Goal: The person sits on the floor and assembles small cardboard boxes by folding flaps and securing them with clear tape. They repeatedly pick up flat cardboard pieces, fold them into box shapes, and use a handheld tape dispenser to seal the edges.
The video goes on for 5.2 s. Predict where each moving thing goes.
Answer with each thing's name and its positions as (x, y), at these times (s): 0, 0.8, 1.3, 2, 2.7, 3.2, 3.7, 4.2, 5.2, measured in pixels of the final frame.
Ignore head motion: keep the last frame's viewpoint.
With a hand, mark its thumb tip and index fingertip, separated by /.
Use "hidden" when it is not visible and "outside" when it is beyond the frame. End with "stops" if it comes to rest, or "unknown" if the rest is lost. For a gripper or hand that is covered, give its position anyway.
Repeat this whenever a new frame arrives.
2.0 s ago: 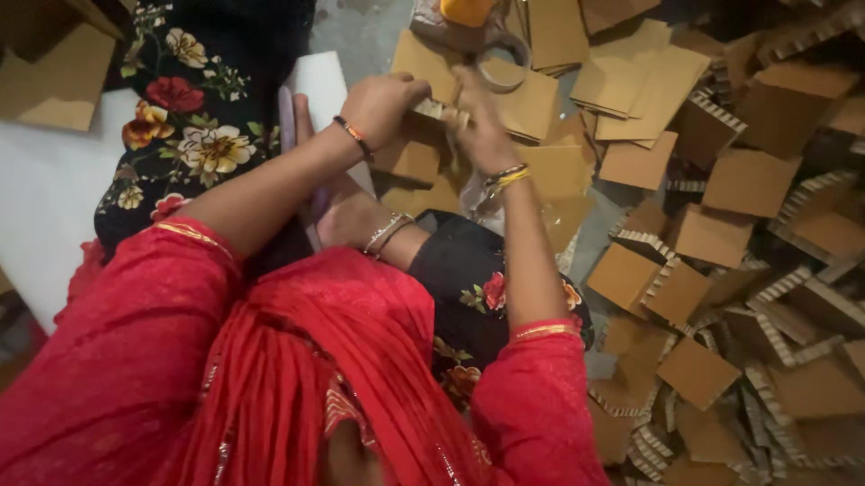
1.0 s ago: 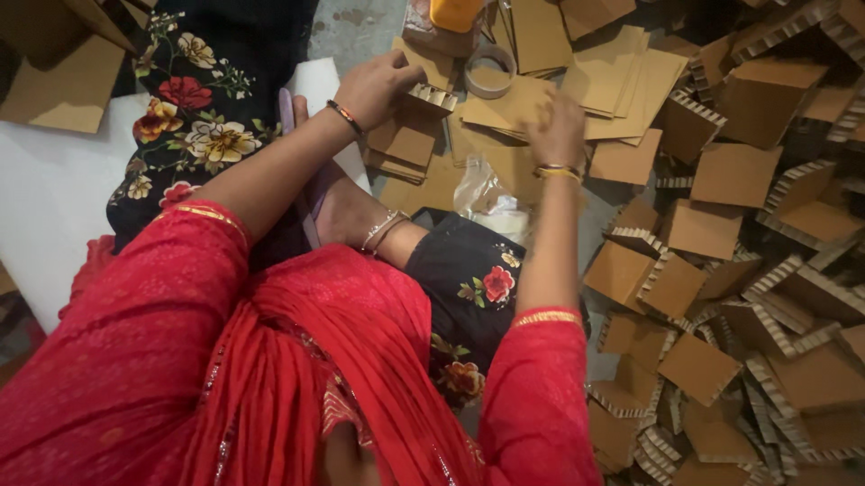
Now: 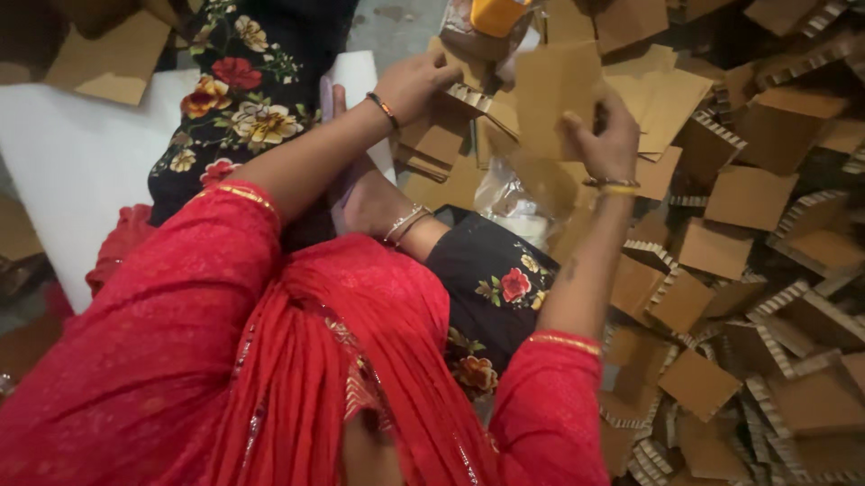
honeycomb cardboard corner piece: (457, 108) (466, 96) (468, 101) (455, 89) (462, 75) (459, 80) (462, 75) (471, 109) (454, 98)
flat cardboard sheet: (557, 100) (443, 127) (450, 118) (446, 109) hidden hidden hidden hidden hidden
left hand: (439, 91)/(451, 83) (414, 112)/(454, 83) (453, 102)/(460, 73) (427, 81)/(442, 59) (431, 68)/(450, 51) (435, 76)/(463, 41) (436, 61)/(452, 48) (451, 85)/(457, 83) (434, 74)/(442, 69)
right hand: (549, 123)/(568, 105) (450, 139)/(469, 144) (460, 122)/(489, 99) (466, 116)/(488, 85) (513, 38)/(505, 61) (460, 100)/(464, 113) (496, 33)/(497, 29) (490, 88)/(488, 86) (456, 97)/(475, 72)

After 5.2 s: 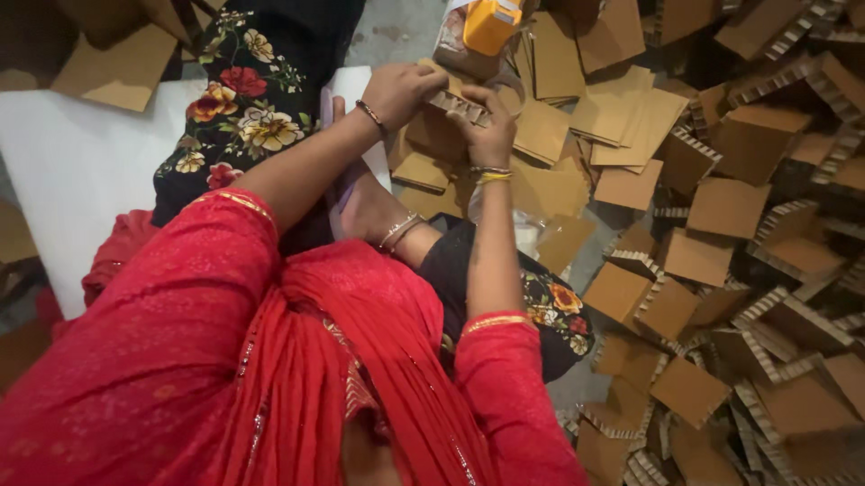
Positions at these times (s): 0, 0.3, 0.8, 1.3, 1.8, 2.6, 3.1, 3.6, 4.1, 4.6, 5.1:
honeycomb cardboard corner piece: (449, 116) (454, 116) (430, 31) (454, 75) (452, 88) (455, 82) (453, 90) (451, 92) (456, 131) (457, 136) (447, 105)
left hand: (430, 93)/(438, 88) (432, 96)/(438, 92) (417, 55)/(392, 21) (430, 172)/(412, 172) (433, 88)/(455, 58) (426, 84)/(448, 54) (427, 81)/(441, 62) (426, 84)/(442, 70) (431, 113)/(461, 110) (440, 118)/(458, 114) (418, 109)/(437, 64)
right hand: (450, 115)/(468, 92) (465, 108)/(475, 96) (451, 99)/(485, 72) (469, 98)/(488, 71) (481, 89)/(487, 68) (469, 97)/(461, 113) (456, 102)/(457, 113) (480, 45)/(478, 47) (475, 108)/(473, 93) (468, 112)/(467, 93) (449, 121)/(462, 97)

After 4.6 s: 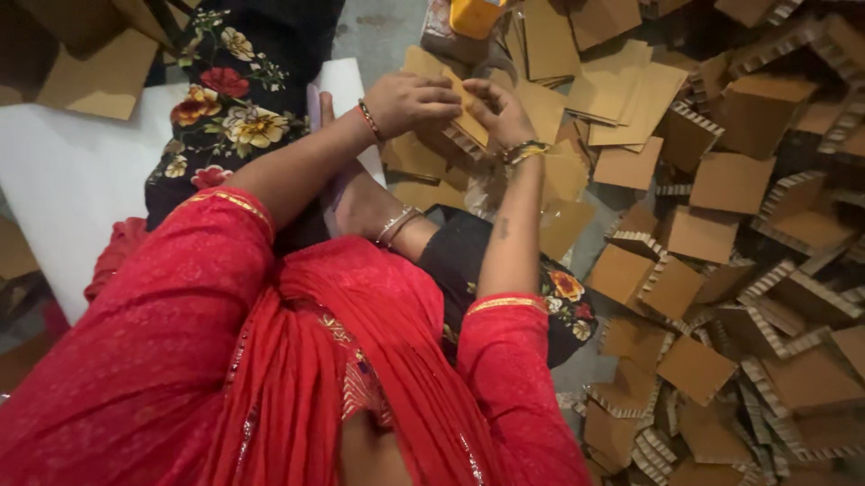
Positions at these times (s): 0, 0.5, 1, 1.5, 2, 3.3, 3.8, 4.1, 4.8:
honeycomb cardboard corner piece: (457, 130) (445, 97) (443, 96) (456, 77) (456, 75) (453, 65) (456, 81) (463, 132) (458, 91)
left hand: (438, 112)/(456, 108) (414, 103)/(431, 55) (413, 92)/(422, 64) (433, 85)/(440, 35) (423, 77)/(440, 32) (419, 76)/(437, 33) (424, 81)/(442, 48) (444, 119)/(463, 98) (429, 97)/(439, 68)
right hand: (466, 103)/(464, 83) (447, 114)/(459, 87) (458, 104)/(461, 71) (473, 97)/(478, 69) outside (453, 74)/(479, 52) (470, 61)/(477, 64) (475, 110)/(473, 107) (494, 69)/(485, 65)

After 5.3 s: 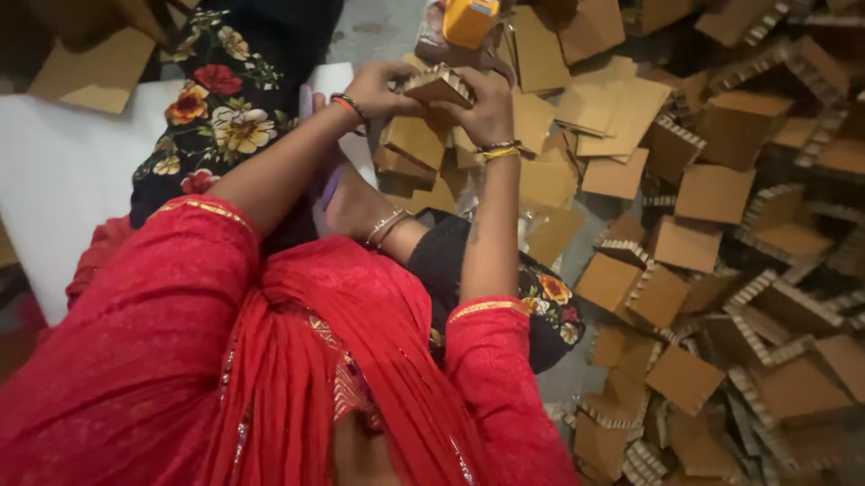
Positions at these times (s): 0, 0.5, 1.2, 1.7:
honeycomb cardboard corner piece: (435, 89) (389, 39) hidden hidden
honeycomb cardboard corner piece: (714, 193) (714, 193) (690, 187) (429, 111)
left hand: (421, 110)/(416, 76) (368, 59)/(368, 32) (310, 5)/(319, 6) (393, 78)/(399, 70)
right hand: (434, 104)/(450, 74) (513, 93)/(525, 67) (683, 182)/(698, 173) (452, 153)/(427, 132)

